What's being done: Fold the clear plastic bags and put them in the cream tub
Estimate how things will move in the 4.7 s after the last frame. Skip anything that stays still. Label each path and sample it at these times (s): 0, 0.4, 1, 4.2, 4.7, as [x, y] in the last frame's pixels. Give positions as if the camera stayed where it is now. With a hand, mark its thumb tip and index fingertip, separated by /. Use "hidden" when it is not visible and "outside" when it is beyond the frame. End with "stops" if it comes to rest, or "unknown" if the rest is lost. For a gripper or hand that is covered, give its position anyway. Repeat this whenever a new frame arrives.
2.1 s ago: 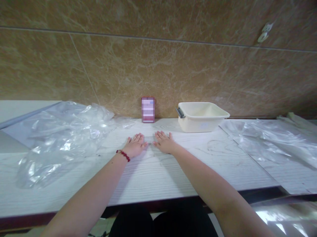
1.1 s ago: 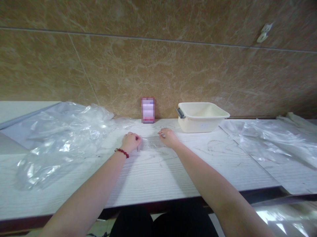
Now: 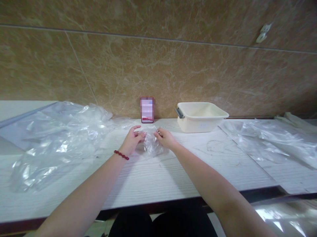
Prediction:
left hand: [146, 133]/[142, 127] [150, 136]/[150, 135] stops

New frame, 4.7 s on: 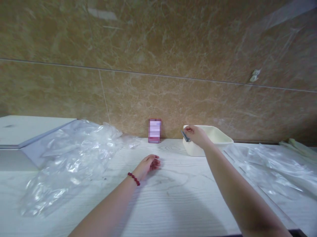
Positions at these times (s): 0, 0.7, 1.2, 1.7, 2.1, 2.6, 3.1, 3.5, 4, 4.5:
small clear plastic bag: [130, 142] [130, 142] [130, 142] [130, 143] [129, 141] [137, 139] [148, 154] [149, 156] [152, 157] [168, 166]
left hand: [155, 156]/[158, 158] [156, 158]/[159, 161] [127, 151]/[128, 142] [126, 146]/[131, 140] [129, 144]/[130, 144] [137, 139]/[136, 142] [140, 148]/[142, 147] [140, 150]/[143, 150] [138, 148]/[143, 148] [153, 153]/[151, 140]
right hand: [184, 131]/[184, 132] [162, 155]/[161, 156] [162, 153]/[161, 155] [161, 154]/[160, 156] [162, 154]/[160, 156] [162, 154]/[160, 155] [157, 161]/[162, 145] [161, 155]/[160, 148] [164, 154]/[163, 155] [168, 148]/[166, 147]

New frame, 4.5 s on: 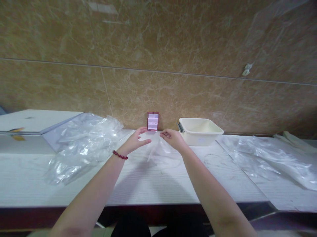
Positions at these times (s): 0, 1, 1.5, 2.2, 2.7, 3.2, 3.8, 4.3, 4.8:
small clear plastic bag: [161, 149] [155, 132] [150, 125] [147, 159] [151, 159] [148, 147] [147, 141] [149, 156] [148, 158]
left hand: [149, 139]/[147, 129] [143, 122]/[142, 122] [138, 124]/[138, 120] [125, 161]/[129, 158] [143, 178]/[146, 177] [140, 138]/[139, 137] [139, 154]/[142, 153] [138, 177]/[142, 174] [132, 175]/[137, 166]
right hand: [161, 135]/[160, 135] [161, 114]/[161, 115] [164, 119]/[163, 118] [167, 174]/[164, 174] [158, 181]/[157, 172] [159, 139]/[157, 140] [159, 153]/[154, 150] [163, 173]/[158, 168] [166, 177]/[161, 170]

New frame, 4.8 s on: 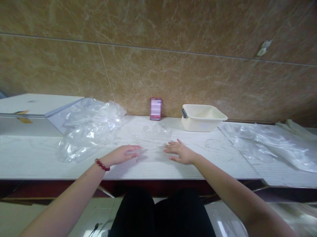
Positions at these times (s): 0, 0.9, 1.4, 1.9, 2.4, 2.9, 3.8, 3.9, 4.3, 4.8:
left hand: [138, 155]/[142, 148] [161, 154]/[159, 135] [159, 155]/[158, 137] [160, 159]/[162, 138] [166, 163]/[171, 154] [166, 165]/[171, 155] [162, 130]/[162, 128] [163, 132]/[164, 130] [161, 136]/[161, 137] [158, 135]/[159, 133]
right hand: [170, 157]/[165, 151] [158, 140]/[157, 132] [162, 136]/[162, 129] [172, 131]/[173, 130] [173, 131]/[174, 129] [173, 128]/[173, 128] [169, 136]/[168, 132] [169, 136]/[168, 133] [168, 139]/[167, 134] [167, 140]/[165, 136]

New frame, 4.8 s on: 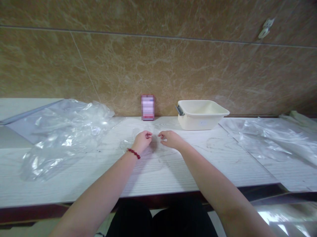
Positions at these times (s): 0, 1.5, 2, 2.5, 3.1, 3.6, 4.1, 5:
left hand: [151, 137]/[152, 135] [160, 147]/[160, 138] [154, 147]/[154, 140] [142, 138]/[142, 135] [122, 141]/[116, 142] [123, 140]/[122, 141] [130, 137]/[128, 136] [138, 140]/[134, 142]
right hand: [162, 142]/[159, 137] [160, 142]/[158, 138] [161, 143]/[159, 137] [161, 143]/[159, 137] [162, 143]/[159, 137] [161, 143]/[159, 136] [145, 140]/[142, 141] [138, 144]/[134, 133]

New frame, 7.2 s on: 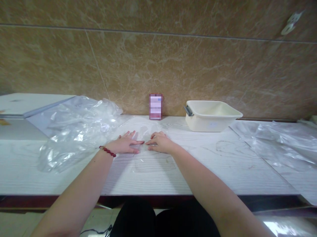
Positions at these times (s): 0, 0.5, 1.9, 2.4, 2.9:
left hand: [139, 153]/[141, 141] [138, 154]/[140, 142] [138, 140]/[136, 142] [139, 142]/[138, 143] [138, 149]/[146, 139]
right hand: [149, 149]/[146, 144] [152, 149]/[151, 142] [159, 135]/[159, 135] [162, 171]/[162, 174] [164, 163]/[164, 161]

